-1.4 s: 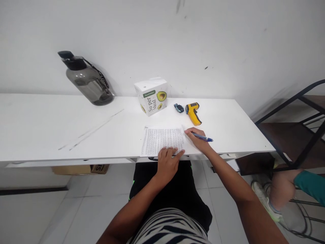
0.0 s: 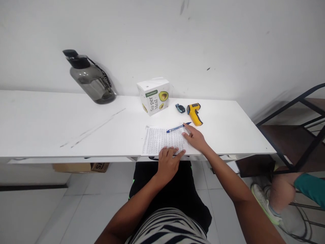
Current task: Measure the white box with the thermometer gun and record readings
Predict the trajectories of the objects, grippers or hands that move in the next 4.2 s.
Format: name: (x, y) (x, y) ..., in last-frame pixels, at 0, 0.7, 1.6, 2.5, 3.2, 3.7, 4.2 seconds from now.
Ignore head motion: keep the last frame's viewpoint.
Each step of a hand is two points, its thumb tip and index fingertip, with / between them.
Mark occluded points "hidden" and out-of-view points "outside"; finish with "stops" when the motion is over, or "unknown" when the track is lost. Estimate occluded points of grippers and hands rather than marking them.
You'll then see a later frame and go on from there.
yellow thermometer gun: (194, 113) (194, 113) (193, 112) (194, 111) (184, 107) (177, 112) (176, 113)
white avocado Super Meal box: (154, 96) (154, 96) (154, 96) (154, 96) (154, 97) (161, 102) (163, 103)
left hand: (177, 156)/(185, 151) (177, 156)/(185, 151) (177, 156)/(185, 151) (176, 148)/(175, 139) (154, 110)/(145, 104) (158, 113)/(153, 106) (159, 114)/(153, 105)
right hand: (184, 133)/(183, 124) (183, 133)/(181, 126) (192, 122)/(192, 119) (189, 116)/(195, 114) (181, 113)/(184, 107) (177, 119)/(178, 111) (177, 120)/(177, 112)

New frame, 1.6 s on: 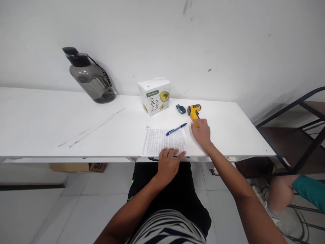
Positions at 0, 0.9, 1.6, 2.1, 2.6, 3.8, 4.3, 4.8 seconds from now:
yellow thermometer gun: (194, 113) (195, 112) (185, 108) (178, 113) (177, 113) (192, 104) stops
white avocado Super Meal box: (155, 96) (155, 96) (154, 97) (162, 102) (164, 103) (155, 99) stops
left hand: (177, 157)/(185, 152) (176, 149)/(176, 140) (154, 110)/(146, 103) (159, 113)/(153, 106) (159, 114)/(154, 105) (155, 111)/(147, 105) stops
right hand: (193, 122)/(193, 119) (190, 117)/(196, 115) (182, 113)/(185, 107) (178, 120)/(179, 112) (177, 120)/(178, 112) (185, 108)/(189, 106) stops

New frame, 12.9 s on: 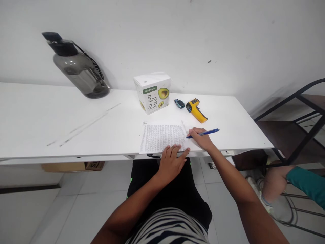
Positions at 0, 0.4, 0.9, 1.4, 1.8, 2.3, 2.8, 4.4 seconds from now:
blue pen: (203, 134) (204, 137) (175, 125) (168, 121) stops
yellow thermometer gun: (195, 109) (195, 109) (195, 109) (195, 109) (192, 108) (187, 100) (176, 108) (187, 105)
left hand: (184, 158)/(189, 149) (184, 158)/(188, 149) (187, 161)/(188, 150) (164, 120)/(164, 118) (152, 103)/(143, 98) (149, 101)/(144, 99) (150, 103)/(142, 99) (145, 100)/(136, 98)
right hand: (189, 130)/(187, 137) (188, 129)/(185, 131) (177, 121)/(172, 117) (180, 111)/(177, 106) (187, 112)/(193, 109) (186, 105)/(185, 108) (178, 114)/(175, 113) (197, 104)/(184, 110)

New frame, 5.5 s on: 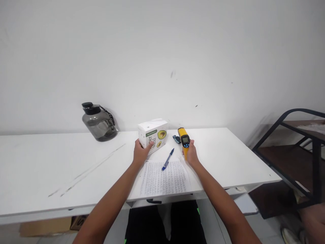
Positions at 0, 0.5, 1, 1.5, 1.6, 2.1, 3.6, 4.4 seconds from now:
right hand: (192, 139)/(183, 145) (194, 140)/(184, 145) (196, 138)/(187, 144) (194, 138)/(186, 144) (194, 138)/(186, 144) (191, 139)/(186, 143) (187, 144)/(193, 143) (189, 145)/(190, 140)

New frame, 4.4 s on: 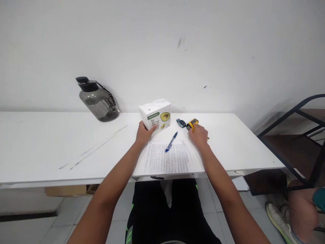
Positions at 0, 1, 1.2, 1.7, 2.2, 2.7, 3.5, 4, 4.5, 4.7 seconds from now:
blue pen: (172, 142) (172, 142) (172, 142) (172, 142) (172, 142) (172, 142) (170, 144) (180, 136) (207, 146) (204, 156)
left hand: (157, 125)/(148, 122) (157, 125)/(148, 122) (157, 125)/(148, 122) (157, 125)/(148, 122) (157, 125)/(148, 122) (157, 125)/(148, 122) (176, 168)/(174, 155) (194, 183)/(195, 168) (189, 177)/(196, 168) (187, 173)/(194, 166)
right hand: (192, 129)/(193, 125) (191, 129)/(194, 125) (191, 129)/(194, 125) (191, 128)/(194, 124) (190, 128)/(195, 124) (190, 128)/(194, 125) (178, 139)/(175, 140) (187, 136)/(188, 135) (203, 140)/(203, 137) (194, 149)/(197, 149)

